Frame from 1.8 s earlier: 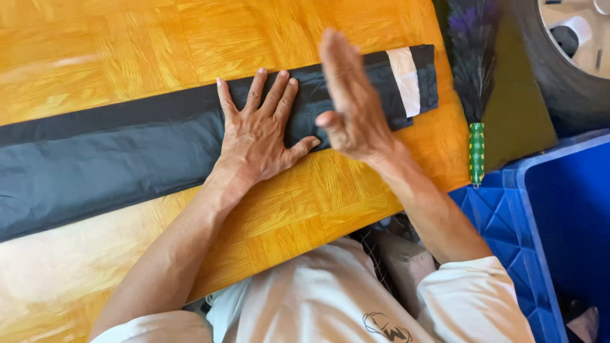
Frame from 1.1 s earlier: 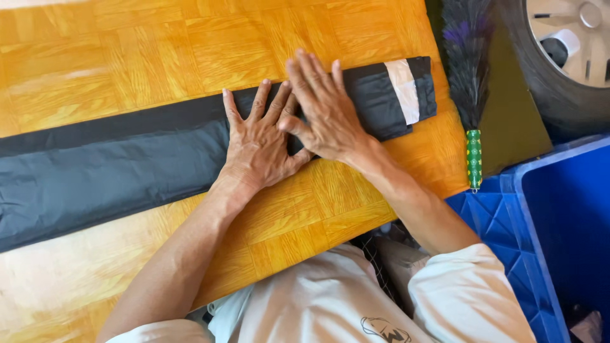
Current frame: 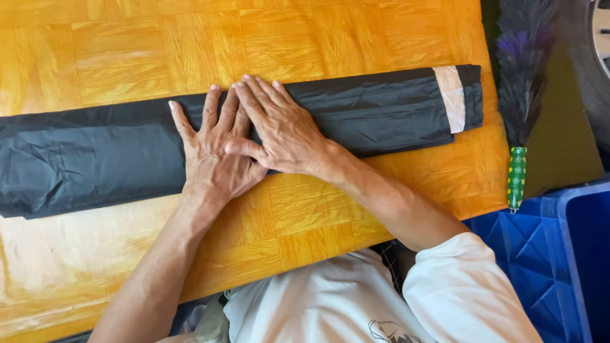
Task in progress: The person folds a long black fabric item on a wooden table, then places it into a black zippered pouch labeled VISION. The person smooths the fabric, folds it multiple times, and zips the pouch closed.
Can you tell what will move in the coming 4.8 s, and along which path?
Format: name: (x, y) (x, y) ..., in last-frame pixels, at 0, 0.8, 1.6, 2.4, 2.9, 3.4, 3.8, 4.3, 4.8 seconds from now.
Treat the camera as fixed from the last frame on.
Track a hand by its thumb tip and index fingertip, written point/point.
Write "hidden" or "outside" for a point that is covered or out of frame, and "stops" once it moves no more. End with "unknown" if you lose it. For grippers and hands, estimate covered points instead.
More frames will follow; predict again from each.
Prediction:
left hand: (268, 149)/(249, 91) (283, 153)/(243, 89) (286, 138)/(256, 91) (244, 149)/(207, 99) (236, 141)/(209, 97) (235, 139)/(206, 103) (212, 142)/(157, 115) (228, 184)/(184, 119) (197, 157)/(180, 117)
right hand: (228, 151)/(237, 85) (247, 155)/(246, 77) (361, 111)/(374, 68) (212, 157)/(214, 90) (209, 154)/(207, 91) (254, 140)/(255, 90) (247, 161)/(254, 94) (248, 162)/(256, 95) (208, 201)/(183, 110)

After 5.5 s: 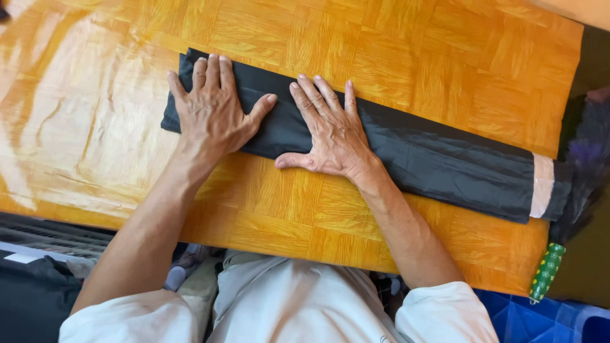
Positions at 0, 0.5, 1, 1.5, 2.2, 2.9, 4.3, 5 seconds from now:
left hand: (274, 96)/(223, 55) (273, 101)/(205, 51) (320, 134)/(292, 63) (248, 95)/(205, 49) (266, 93)/(220, 49) (312, 155)/(307, 83) (347, 151)/(322, 89) (438, 173)/(461, 145)
right hand: (275, 167)/(293, 84) (275, 169)/(292, 85) (284, 150)/(285, 85) (277, 176)/(289, 87) (276, 173)/(288, 87) (311, 178)/(324, 99) (409, 173)/(441, 116) (440, 156)/(484, 115)

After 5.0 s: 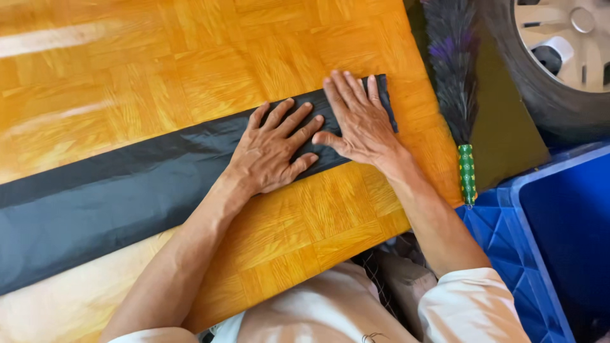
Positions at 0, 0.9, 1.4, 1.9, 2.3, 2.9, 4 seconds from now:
long black fabric with a reflective stripe: (181, 176) (164, 180) (165, 178) (166, 179) (159, 181) (146, 183) (156, 179)
left hand: (314, 159)/(321, 121) (313, 160)/(306, 130) (311, 159)/(309, 128) (310, 159)/(316, 124) (311, 164)/(312, 123) (307, 164)/(313, 124) (312, 154)/(303, 128)
right hand: (310, 141)/(325, 81) (360, 138)/(355, 140) (321, 142)/(342, 121) (328, 140)/(344, 122) (326, 139)/(340, 120) (349, 111)/(367, 102) (306, 142)/(325, 125)

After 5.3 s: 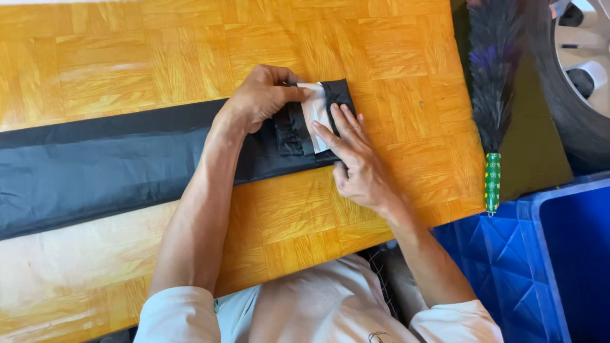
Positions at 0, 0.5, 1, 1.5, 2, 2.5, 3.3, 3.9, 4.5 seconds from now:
long black fabric with a reflective stripe: (167, 152) (153, 155) (145, 158) (209, 149) (208, 144) (188, 145) (191, 148) (182, 148) (181, 151)
left hand: (311, 94)/(308, 88) (314, 97)/(309, 91) (281, 91)/(285, 88) (373, 114)/(376, 87) (379, 146)/(386, 105) (356, 102)/(362, 88) (342, 113)/(349, 99) (334, 142)/(351, 111) (328, 143)/(351, 109)
right hand: (341, 159)/(311, 126) (308, 116)/(321, 83) (306, 119)/(322, 82) (462, 80)/(410, 67) (446, 96)/(421, 71) (368, 132)/(369, 86) (356, 112)/(366, 84) (356, 113)/(366, 83) (390, 99)/(411, 81)

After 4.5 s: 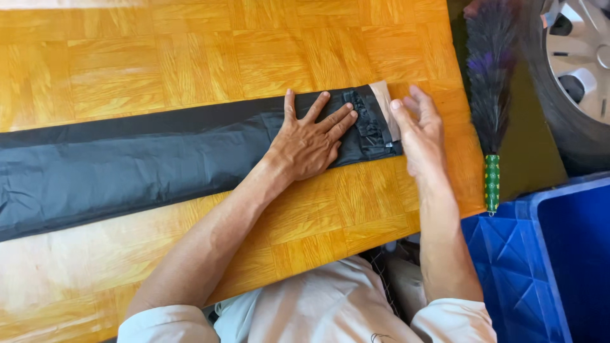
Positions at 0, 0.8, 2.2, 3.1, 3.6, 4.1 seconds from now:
long black fabric with a reflective stripe: (191, 152) (178, 155) (123, 168) (116, 173) stops
left hand: (335, 145)/(357, 112) (331, 150)/(320, 124) (258, 108)/(255, 98) (238, 110)/(237, 89) (225, 119)/(211, 94) (241, 156)/(230, 146)
right hand: (394, 102)/(414, 86) (369, 113)/(383, 113) (293, 84)/(287, 84) (263, 113)/(258, 77) (241, 144)/(237, 101) (242, 142)/(233, 104)

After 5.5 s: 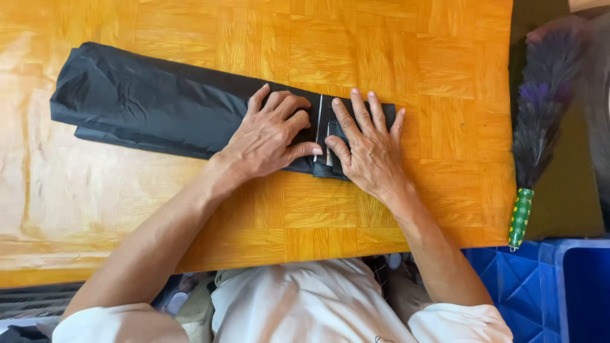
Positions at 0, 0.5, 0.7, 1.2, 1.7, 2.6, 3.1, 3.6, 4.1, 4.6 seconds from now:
long black fabric with a reflective stripe: (221, 116) (222, 113) (216, 114) (218, 115) (221, 113) (219, 114) (216, 114) (222, 116) (234, 125) (233, 127)
left hand: (321, 152)/(304, 129) (319, 154)/(328, 115) (318, 155)/(325, 114) (317, 156)/(325, 113) (317, 152)/(324, 112) (317, 151)/(326, 111) (314, 151)/(324, 111) (311, 151)/(313, 110) (308, 145)/(311, 101) (254, 139)/(207, 79)
right hand: (326, 139)/(333, 101) (318, 140)/(340, 93) (316, 141)/(349, 96) (316, 145)/(358, 103) (391, 98)/(378, 89) (376, 104)/(391, 104) (339, 122)/(369, 93) (317, 122)/(338, 97) (318, 118)/(326, 88) (285, 131)/(321, 88)

